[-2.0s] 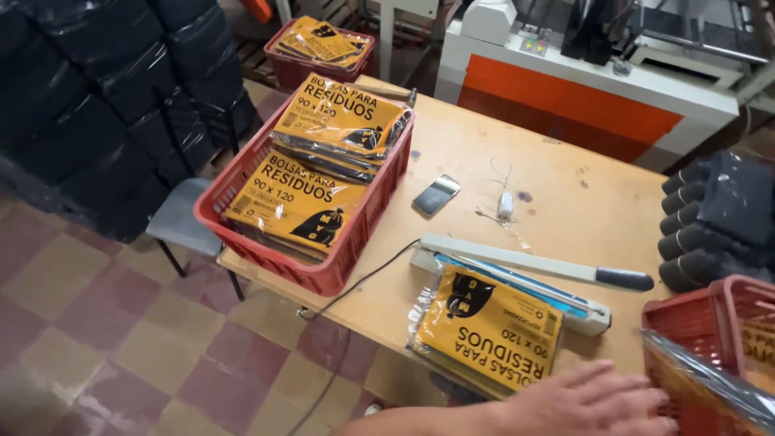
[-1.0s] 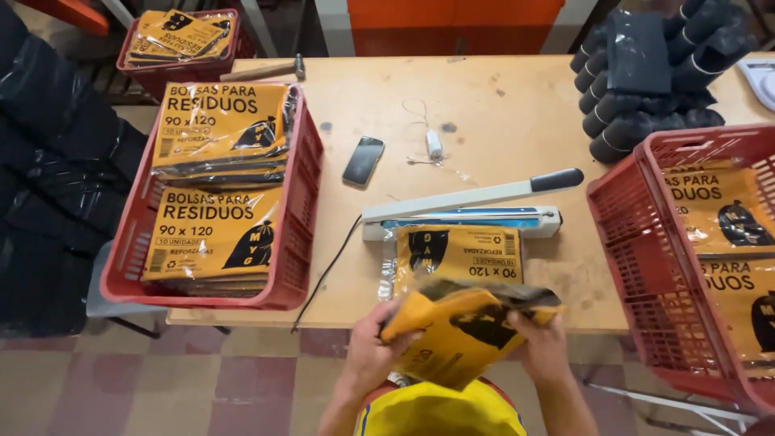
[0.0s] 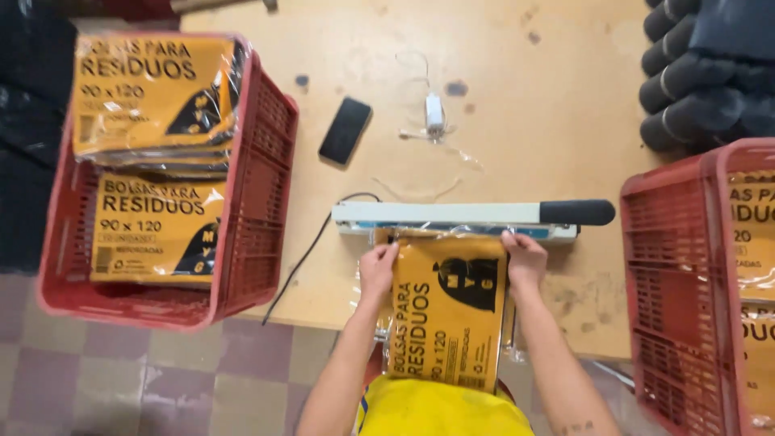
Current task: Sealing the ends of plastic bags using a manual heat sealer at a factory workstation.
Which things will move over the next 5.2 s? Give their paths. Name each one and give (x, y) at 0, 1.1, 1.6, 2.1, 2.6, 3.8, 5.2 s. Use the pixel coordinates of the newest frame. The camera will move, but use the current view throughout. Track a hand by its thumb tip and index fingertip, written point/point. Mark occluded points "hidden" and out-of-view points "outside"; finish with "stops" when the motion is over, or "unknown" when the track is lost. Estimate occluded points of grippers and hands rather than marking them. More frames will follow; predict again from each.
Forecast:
yellow pack of garbage bags: (448, 312) (450, 307) (448, 307) (444, 308) (443, 306) (447, 303) (365, 363)
white heat sealer arm with black handle: (472, 213) (472, 213) (472, 213) (472, 213) (470, 218) (464, 218) (450, 207)
left hand: (403, 250)/(405, 255) (396, 234)/(396, 237) (392, 231)/(391, 232) (383, 232)/(387, 233) (392, 230)/(390, 234) (395, 243)/(394, 243) (363, 408)/(356, 414)
right hand: (505, 233)/(508, 236) (512, 238)/(512, 241) (508, 236)/(510, 239) (629, 169)/(636, 160) (558, 193)/(564, 191) (556, 191)/(555, 195) (400, 389)/(388, 365)

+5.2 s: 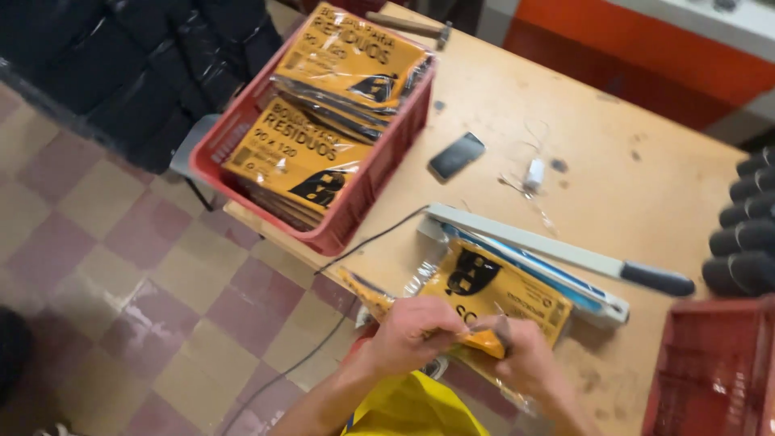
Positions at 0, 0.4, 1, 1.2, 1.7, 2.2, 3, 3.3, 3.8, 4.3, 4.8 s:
yellow pack of garbage bags: (436, 325) (371, 237) (304, 147) stops
yellow pack of garbage bags: outside outside outside outside outside outside outside outside (487, 347) (465, 338) (485, 336)
left hand: (466, 331)/(461, 332) (308, 208)/(304, 178) (254, 146)/(249, 133) (293, 174)/(294, 165) (424, 258)/(434, 248) (528, 379)/(534, 369) (545, 370)/(551, 367) (558, 332)/(577, 330) (413, 308)/(425, 286) (424, 294)/(429, 297) (465, 267)/(466, 274)

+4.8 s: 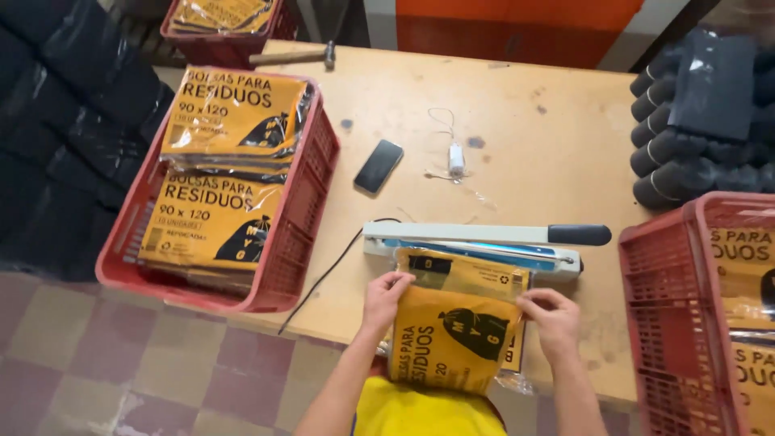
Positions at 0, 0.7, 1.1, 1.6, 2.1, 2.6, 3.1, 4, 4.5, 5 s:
yellow pack of garbage bags: (454, 339) (457, 326) (453, 325) (453, 324) (455, 324) (457, 324) (457, 322) (458, 328) (443, 343) (347, 313)
white heat sealer arm with black handle: (487, 233) (487, 233) (487, 233) (487, 233) (484, 248) (477, 249) (478, 251) (492, 239) (487, 225) (487, 225)
left hand: (413, 278)/(417, 284) (417, 264)/(414, 267) (411, 263)/(410, 262) (411, 262)/(409, 263) (409, 261)/(410, 265) (411, 262)/(409, 267) (414, 258)/(411, 264) (413, 265)/(413, 271) (410, 312)/(410, 315) (274, 306)/(276, 282)
right hand: (516, 301)/(519, 296) (513, 271)/(515, 274) (509, 262)/(514, 267) (532, 254)/(541, 265) (555, 226)/(573, 230) (546, 232)/(561, 239) (544, 232)/(559, 240) (566, 212)/(585, 205) (469, 302)/(467, 259) (383, 321)/(388, 302)

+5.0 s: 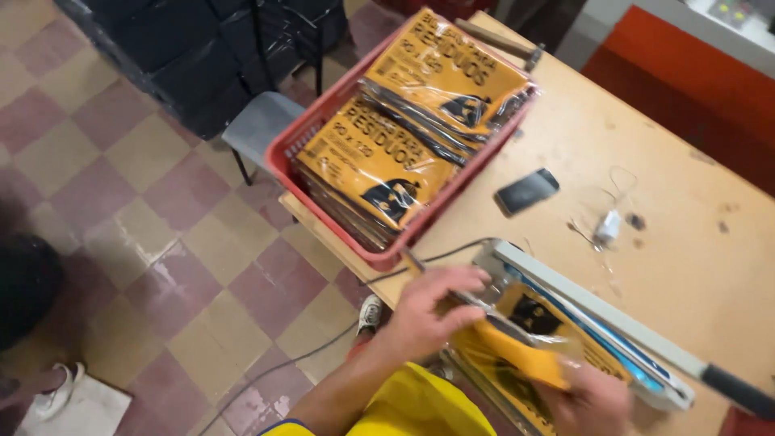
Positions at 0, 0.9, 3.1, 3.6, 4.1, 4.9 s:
yellow pack of garbage bags: (503, 339) (382, 151) stops
yellow pack of garbage bags: hidden hidden hidden hidden outside (547, 387)
left hand: (482, 310)/(481, 284) (355, 195)/(357, 188) outside outside outside/(541, 381) (548, 321)/(547, 321)
right hand: (534, 369)/(544, 353) (560, 330)/(568, 336) unknown

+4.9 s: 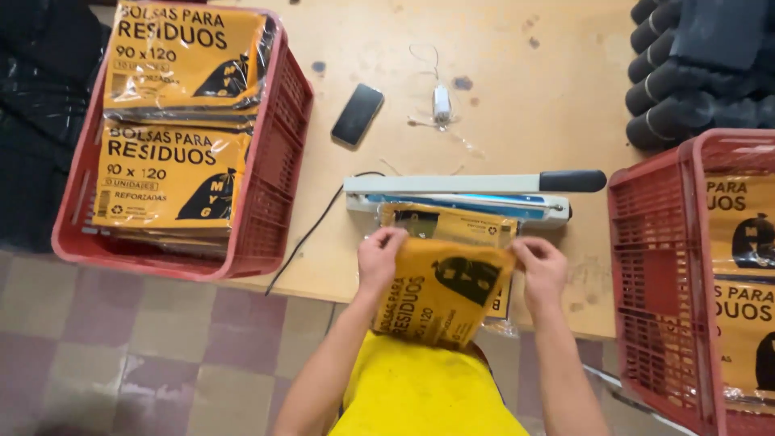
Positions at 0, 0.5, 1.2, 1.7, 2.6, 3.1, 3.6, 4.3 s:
yellow pack of garbage bags: (442, 293) (445, 282) (447, 276) stops
white heat sealer arm with black handle: (475, 183) (475, 183) (475, 183) (475, 183) (470, 202) stops
left hand: (409, 236)/(410, 236) (397, 212)/(396, 213) (404, 211)/(399, 212) (401, 214)/(398, 216) (399, 211)/(399, 216) (400, 211)/(399, 217) stops
right hand: (509, 245)/(515, 242) (499, 219)/(502, 221) (505, 219)/(506, 221) (503, 213)/(506, 217) (541, 176)/(552, 187) stops

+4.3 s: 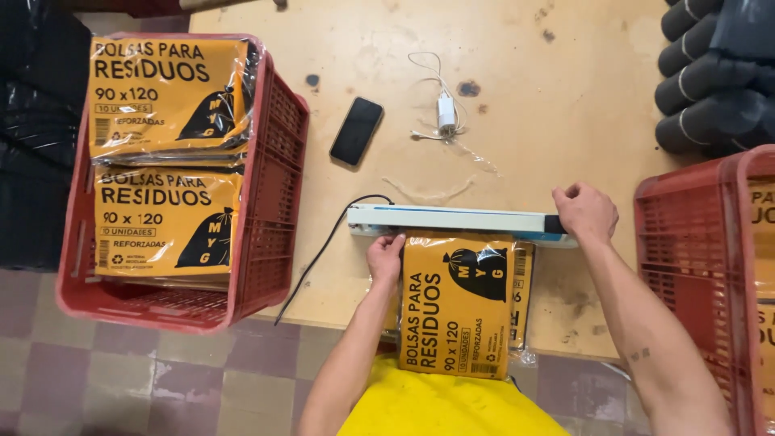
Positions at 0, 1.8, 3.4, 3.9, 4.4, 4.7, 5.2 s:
yellow pack of garbage bags: (457, 305) hidden (170, 200) stops
yellow pack of garbage bags: outside outside outside outside outside outside (372, 414)
white heat sealer arm with black handle: (475, 219) (449, 221) stops
left hand: (410, 236)/(405, 240) (195, 298)/(233, 266) (243, 267)/(243, 251) unknown

